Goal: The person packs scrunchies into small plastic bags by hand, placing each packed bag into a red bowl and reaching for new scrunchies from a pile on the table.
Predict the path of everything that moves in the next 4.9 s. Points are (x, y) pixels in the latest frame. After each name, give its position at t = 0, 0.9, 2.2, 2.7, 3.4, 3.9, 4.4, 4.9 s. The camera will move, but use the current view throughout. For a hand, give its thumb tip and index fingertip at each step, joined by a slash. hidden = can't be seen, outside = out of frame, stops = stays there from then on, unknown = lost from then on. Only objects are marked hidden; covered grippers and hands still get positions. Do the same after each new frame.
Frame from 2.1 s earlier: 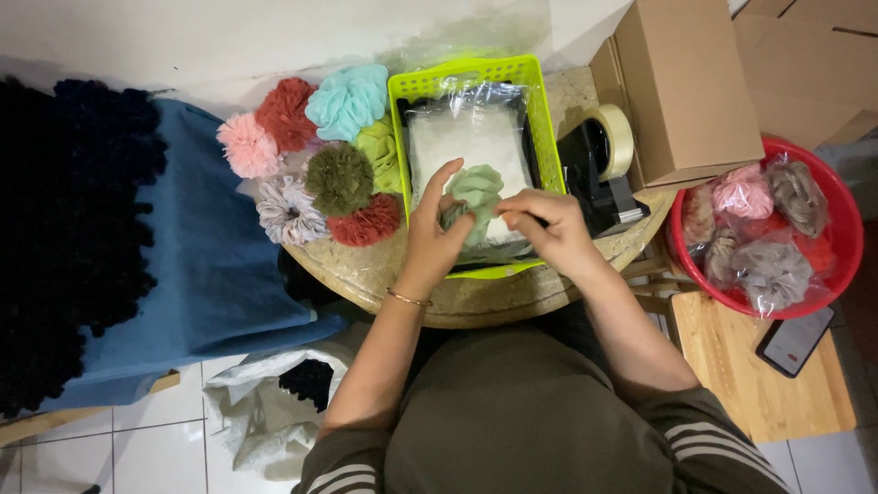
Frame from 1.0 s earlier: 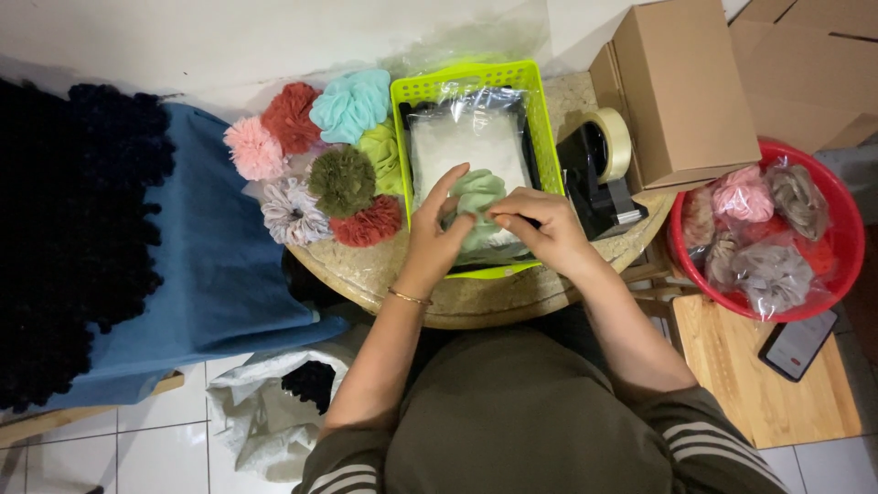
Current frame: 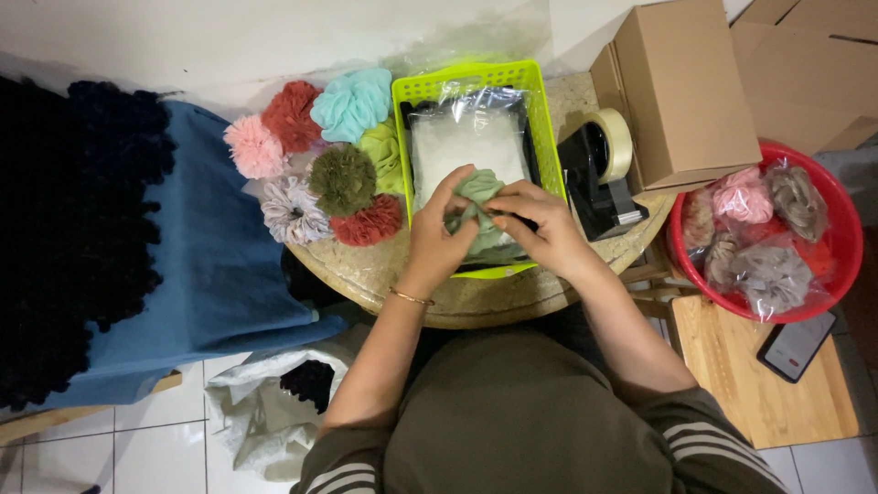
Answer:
sage green scrunchie: (479, 207) (478, 210) (469, 192) (474, 191) (473, 196) (476, 205) (478, 200) (472, 193)
left hand: (473, 222)/(472, 167) (468, 217)/(469, 167) (483, 224)/(476, 166) (487, 218)/(468, 158) (480, 214)/(466, 156) (471, 206)/(462, 158) (483, 227)/(477, 160) (480, 221)/(480, 196)

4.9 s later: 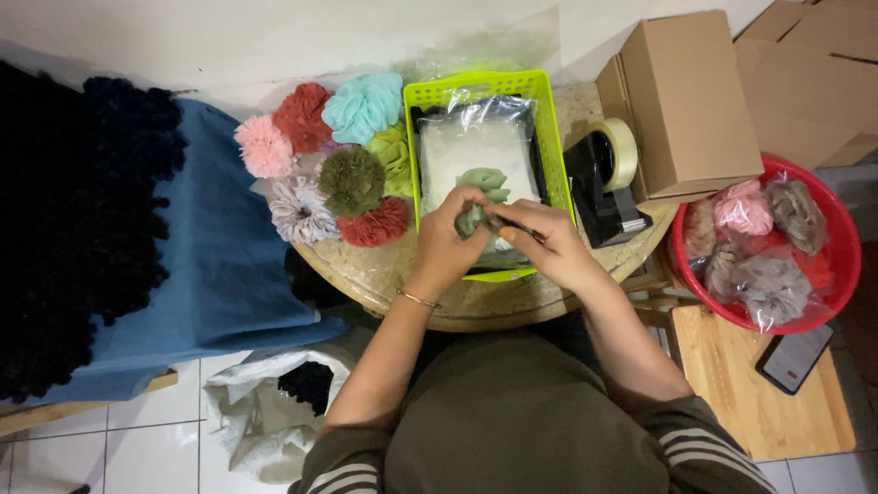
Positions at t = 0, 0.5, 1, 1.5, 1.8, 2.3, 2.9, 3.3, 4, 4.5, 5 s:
sage green scrunchie: (479, 198) (482, 203) (482, 201) (496, 173) (485, 171) (477, 167) (474, 197) (476, 204) (476, 216) (476, 218) (473, 223)
small black thread snips: (519, 228) hidden hidden hidden hidden hidden (510, 232) (535, 236) (517, 237) (518, 248) (514, 255)
left hand: (486, 225)/(486, 201) (481, 222)/(488, 188) (481, 223)/(489, 188) (492, 188)/(500, 153) (479, 184)/(490, 150) (475, 189)/(484, 149) (480, 226)/(490, 186) (485, 233)/(489, 195) (483, 238)/(492, 206) (473, 233)/(479, 201) (465, 217)/(475, 207)
right hand: (504, 225)/(489, 208) (553, 185)/(535, 169) (521, 226)/(508, 209) (353, 481)/(345, 475) (354, 485)/(347, 489) (352, 399)/(326, 393) (486, 233)/(486, 197) (503, 237)/(504, 210) (493, 231)/(490, 213) (487, 240)/(484, 231) (488, 257)/(481, 238)

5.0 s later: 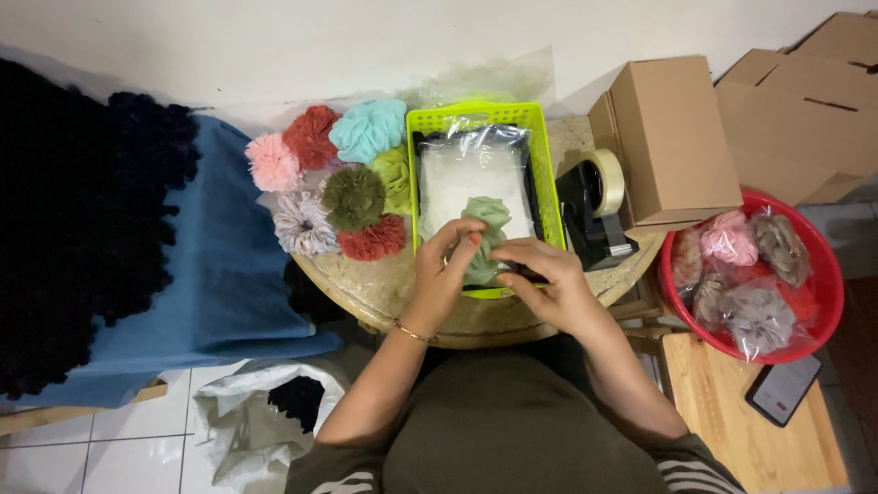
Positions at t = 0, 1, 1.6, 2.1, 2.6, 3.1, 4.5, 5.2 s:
small black thread snips: (521, 270) hidden (517, 280) (516, 264) (526, 266) (535, 268) (545, 260) (527, 269)
left hand: (476, 232)/(485, 223) (480, 252)/(484, 222) (475, 244)/(482, 226) (486, 264)/(493, 227) (492, 268)/(489, 219) (492, 267)/(486, 212) (481, 263)/(473, 211) (487, 260)/(477, 207)
right hand: (497, 272)/(490, 252) (495, 251)/(487, 246) (495, 284)/(485, 264) (496, 260)/(491, 246) (502, 259)/(491, 252) (510, 267)/(501, 246) (522, 255)/(513, 240) (505, 265)/(495, 250)

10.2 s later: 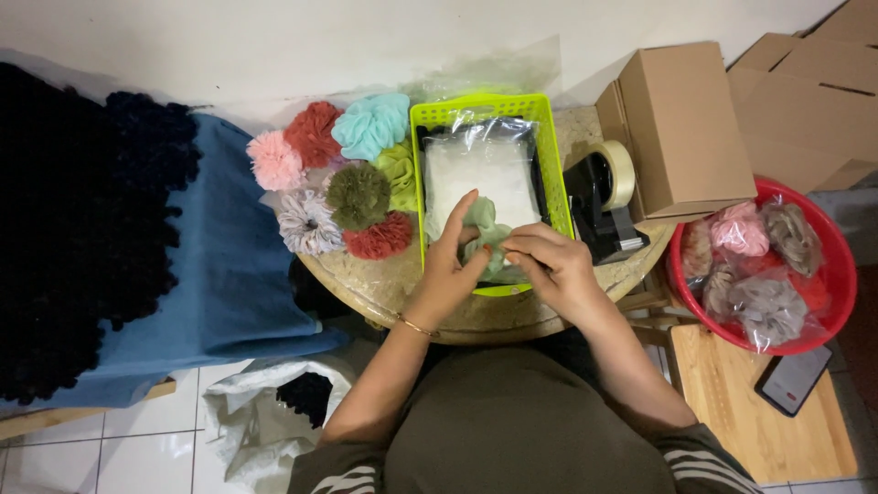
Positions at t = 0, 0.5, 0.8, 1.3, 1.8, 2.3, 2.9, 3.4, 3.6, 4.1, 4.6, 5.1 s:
small black thread snips: (535, 258) (544, 251) (524, 268) (532, 259) (539, 256) (523, 258) (537, 238) hidden hidden hidden (539, 241) (537, 257)
left hand: (484, 254)/(475, 193) (480, 248)/(477, 189) (491, 243)/(477, 189) (499, 256)/(476, 193) (494, 259)/(476, 184) (494, 248)/(476, 182) (487, 255)/(474, 186) (476, 256)/(475, 198) (475, 260)/(475, 202) (490, 238)/(482, 197) (488, 251)/(491, 217) (488, 248)/(492, 208)
right hand: (507, 251)/(500, 243) (519, 246)/(510, 232) (502, 268)/(490, 252) (506, 259)/(501, 243) (515, 252)/(504, 236) (501, 254)/(493, 237) (516, 229)/(504, 214) (571, 204)/(533, 196) (538, 200)/(526, 184) (525, 227)/(507, 215) (514, 238)/(500, 222) (502, 238)/(498, 230)

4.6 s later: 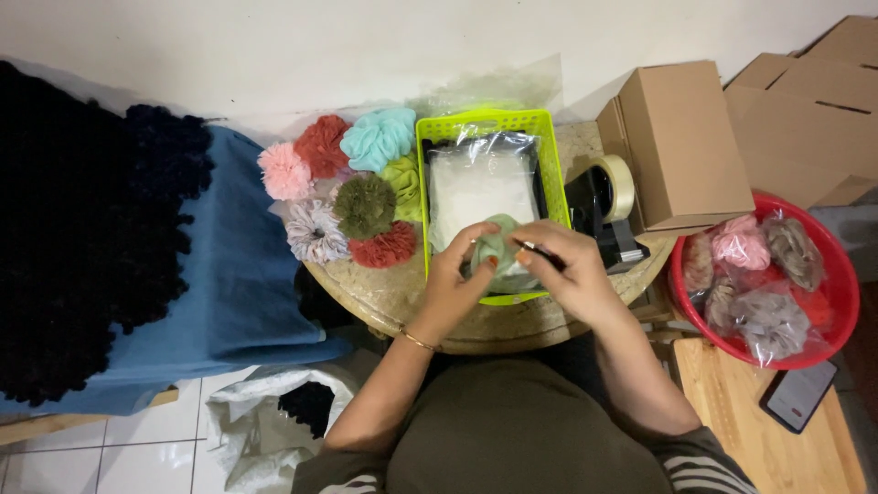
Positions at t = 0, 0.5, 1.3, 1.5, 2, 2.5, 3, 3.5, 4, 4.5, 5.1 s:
sage green scrunchie: (495, 248) (492, 246) (493, 231) (493, 227) (489, 228) (484, 228) (486, 234) (486, 237) (485, 233) (491, 227) (489, 215)
left hand: (492, 263)/(495, 230) (491, 261)/(496, 221) (493, 241)/(476, 193) (508, 253)/(485, 197) (483, 246)/(473, 202) (478, 243)/(463, 193) (487, 252)/(492, 221) (483, 252)/(492, 211) (482, 253)/(486, 206) (479, 232)/(489, 194) (485, 236)/(493, 185)
right hand: (517, 250)/(504, 235) (505, 250)/(501, 243) (512, 256)/(508, 240) (513, 267)/(499, 250) (514, 237)/(499, 238) (500, 260)/(494, 241) (514, 245)/(501, 228) (512, 241)/(499, 235) (512, 246)/(511, 233) (498, 264)/(496, 241) (523, 226)/(518, 223)

